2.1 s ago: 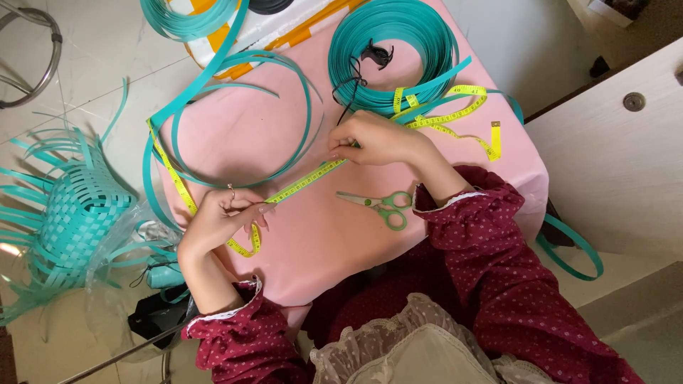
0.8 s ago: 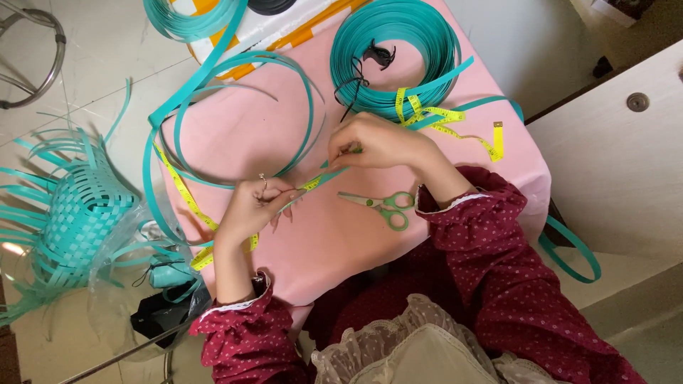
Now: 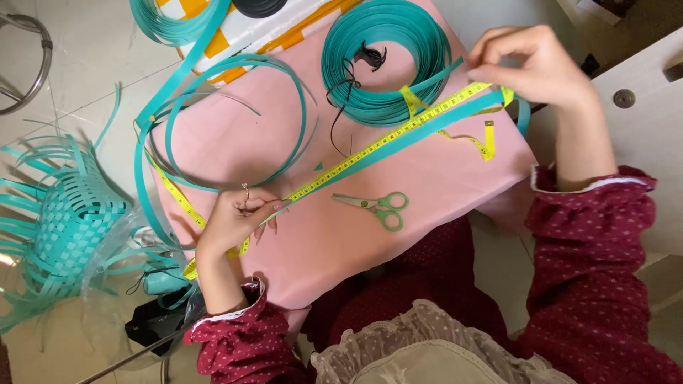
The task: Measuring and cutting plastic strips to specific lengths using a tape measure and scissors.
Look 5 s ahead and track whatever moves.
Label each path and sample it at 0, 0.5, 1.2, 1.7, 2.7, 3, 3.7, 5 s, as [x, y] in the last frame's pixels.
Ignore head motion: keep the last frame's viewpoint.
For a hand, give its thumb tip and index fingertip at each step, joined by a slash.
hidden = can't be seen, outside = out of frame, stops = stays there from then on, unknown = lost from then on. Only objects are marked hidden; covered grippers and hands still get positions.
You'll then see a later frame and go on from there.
yellow tape measure: [363, 154] [349, 142] [291, 193] [299, 185] [304, 196] [301, 194] [307, 191] [313, 194]
long teal plastic strip: [368, 161] [344, 150] [289, 198] [305, 186] [304, 200] [301, 198] [307, 194] [312, 198]
left hand: [278, 205]/[280, 210] [267, 203]/[270, 206] [273, 206]/[276, 209] [272, 205]/[274, 208] [282, 210]/[286, 212] [278, 210]/[279, 213] [277, 212]/[280, 214] [304, 195]/[311, 194]
right hand: [469, 75]/[490, 85] [524, 11]/[531, 12] [289, 182]/[297, 172] [321, 167]/[326, 170] [299, 184]/[311, 177] [315, 180]/[318, 184] [322, 173]/[327, 181] [316, 182]/[319, 189]

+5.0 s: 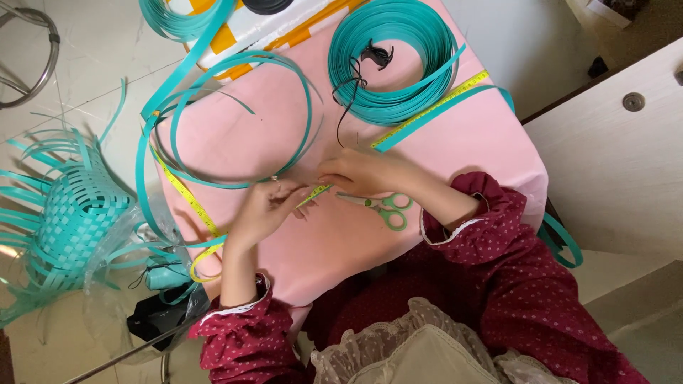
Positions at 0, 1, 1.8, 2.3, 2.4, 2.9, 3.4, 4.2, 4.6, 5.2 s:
yellow tape measure: [318, 191] [308, 186] [313, 173] [320, 167] [319, 167] [299, 192] [307, 184] [310, 186] stops
long teal plastic strip: [317, 195] [315, 186] [327, 171] [328, 169] [328, 170] [306, 192] stops
left hand: [309, 192]/[316, 191] [285, 201]/[289, 202] [278, 199]/[282, 202] [271, 199]/[274, 201] [273, 199]/[276, 202] [279, 201]/[284, 205] [273, 202]/[277, 204] [275, 206]/[279, 208] stops
right hand: [321, 179]/[324, 186] [325, 175]/[328, 171] [334, 146]/[340, 150] [359, 132]/[370, 128] [358, 122]/[359, 116] [316, 179]/[326, 179] [338, 168]/[333, 174] [340, 172]/[339, 179] [339, 169]/[339, 178] [338, 167]/[344, 179]

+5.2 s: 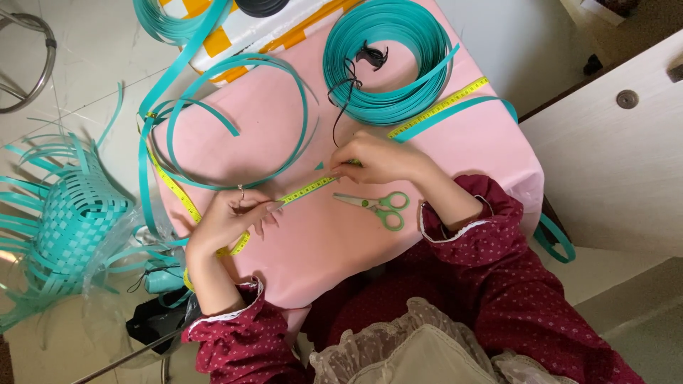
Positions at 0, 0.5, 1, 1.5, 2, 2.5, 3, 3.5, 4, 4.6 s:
yellow tape measure: [306, 190] [321, 190] [324, 191] [327, 171] [321, 179] [317, 178] [303, 197] [311, 186] [312, 185] [306, 193]
long teal plastic strip: [306, 193] [320, 193] [324, 194] [343, 170] [334, 176] [328, 177] [304, 199] [311, 189] [312, 188] [302, 199]
left hand: [274, 208]/[279, 210] [319, 188]/[322, 178] [313, 197]/[321, 195] [292, 195]/[300, 192] [288, 199]/[296, 195] [279, 203]/[286, 198] [293, 203]/[303, 199] [285, 203]/[294, 197] [286, 204]/[293, 198] [278, 198]/[282, 178]
right hand: [333, 169]/[338, 180] [324, 180]/[336, 191] [328, 183]/[333, 189] [350, 149]/[356, 147] [348, 162]/[360, 154] [352, 159]/[351, 149] [307, 192]/[312, 189] [334, 171]/[336, 179] [332, 169]/[334, 176] [325, 171]/[333, 183]

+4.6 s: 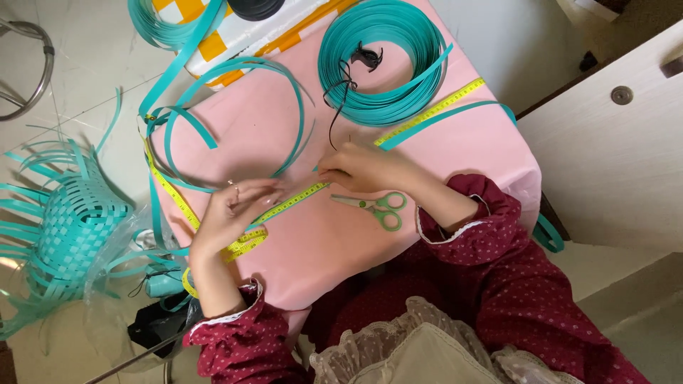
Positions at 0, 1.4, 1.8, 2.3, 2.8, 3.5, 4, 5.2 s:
yellow tape measure: [302, 195] [307, 191] [301, 196] [300, 199] [301, 199] [303, 198] [304, 199] [331, 189]
long teal plastic strip: [299, 201] [325, 187] [315, 195] [310, 199] [304, 202] [306, 201] [306, 202] [330, 192]
left hand: [274, 200]/[279, 181] [273, 215]/[278, 214] [274, 216]/[280, 217] [271, 217]/[277, 218] [272, 219]/[277, 219] [271, 219]/[277, 220] [271, 220]/[278, 221] [326, 197]/[332, 198]
right hand: [321, 173]/[329, 184] [325, 165]/[328, 171] [322, 177]/[330, 190] [327, 181]/[327, 190] stops

